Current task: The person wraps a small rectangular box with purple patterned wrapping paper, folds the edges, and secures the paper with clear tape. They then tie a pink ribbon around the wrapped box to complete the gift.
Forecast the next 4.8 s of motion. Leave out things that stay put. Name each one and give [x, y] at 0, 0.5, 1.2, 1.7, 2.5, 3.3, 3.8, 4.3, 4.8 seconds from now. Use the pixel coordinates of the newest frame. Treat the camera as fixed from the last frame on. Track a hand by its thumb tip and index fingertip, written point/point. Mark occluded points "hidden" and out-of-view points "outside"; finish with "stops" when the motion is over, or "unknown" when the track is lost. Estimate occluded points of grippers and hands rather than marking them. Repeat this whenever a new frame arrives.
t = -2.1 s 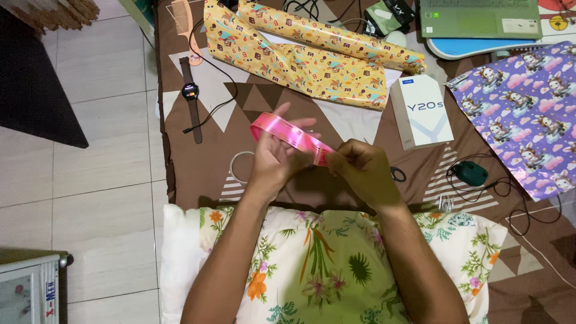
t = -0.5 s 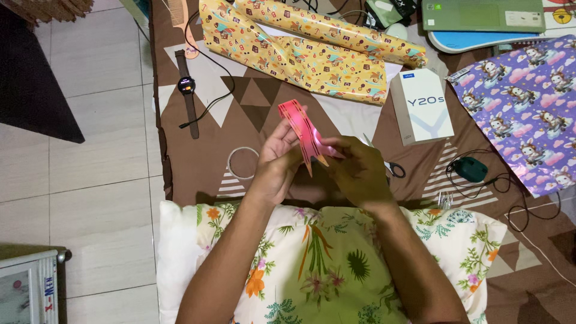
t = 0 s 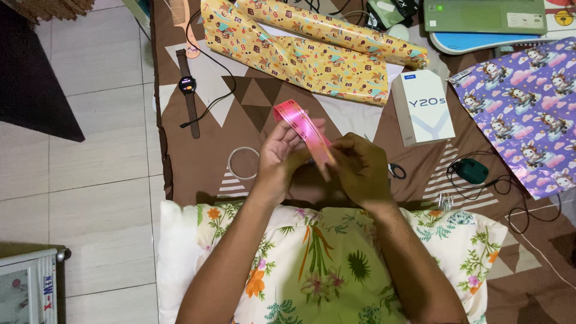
pink ribbon pull bow: [304, 131] [286, 137] [273, 160] [267, 146] [250, 119] [239, 113] [227, 108] [218, 110] [213, 110]
left hand: [312, 153]/[306, 115] [315, 142]/[322, 135] [299, 132]/[299, 132] [279, 124]/[283, 115] [259, 122]/[257, 105] [244, 116]/[247, 98] [242, 114]/[242, 98] [235, 117]/[236, 99] [226, 114]/[230, 99]
right hand: [331, 154]/[330, 150] [331, 157]/[328, 148] [330, 149]/[333, 147] [344, 152]/[346, 149] [370, 146]/[371, 145] [390, 144]/[387, 144] [388, 144]/[386, 145] [399, 143]/[397, 143] [409, 142]/[408, 141]

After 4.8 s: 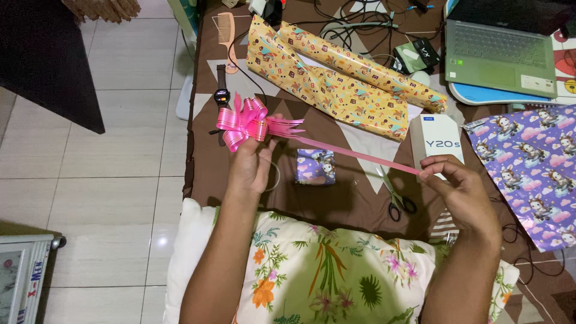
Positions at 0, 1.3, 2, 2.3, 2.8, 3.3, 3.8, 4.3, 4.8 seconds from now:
pink ribbon pull bow: [248, 123] [245, 125] [297, 160] [296, 150] [300, 156] [307, 184] [299, 179] [296, 175] [304, 167]
left hand: [261, 129]/[265, 116] [260, 125]/[261, 111] [307, 160]/[314, 144] [302, 161]/[306, 142] [305, 162]/[301, 150] [300, 188]/[323, 164] [301, 183]/[318, 162] [301, 177]/[307, 157] [307, 175]/[324, 168]
right hand: [423, 178]/[422, 177] [432, 173]/[433, 173] [325, 189]/[321, 181] [333, 187]/[323, 185] [350, 184]/[348, 183] [336, 208]/[329, 189] [340, 203]/[338, 198] [357, 197]/[347, 188] [357, 188]/[357, 183]

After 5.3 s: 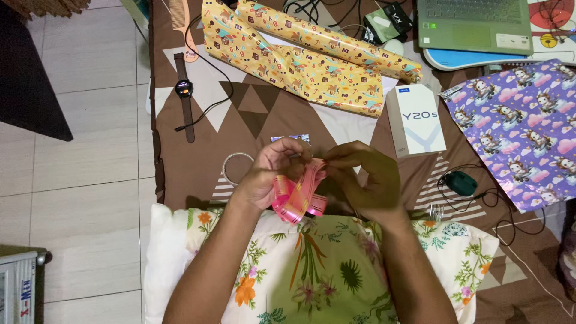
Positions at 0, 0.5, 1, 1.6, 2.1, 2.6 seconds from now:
pink ribbon pull bow: [298, 192] [303, 172] [299, 138] [295, 143] [299, 130] [298, 143]
left hand: [291, 173]/[301, 150] [282, 145]/[321, 140] [292, 173]/[303, 129] [290, 169]/[298, 126] [301, 164]/[304, 129] [323, 172]/[277, 122]
right hand: [334, 169]/[333, 163] [350, 151]/[357, 146] [344, 155]/[352, 151] [337, 159]/[340, 152] [323, 164]/[329, 163] [326, 158]/[334, 158]

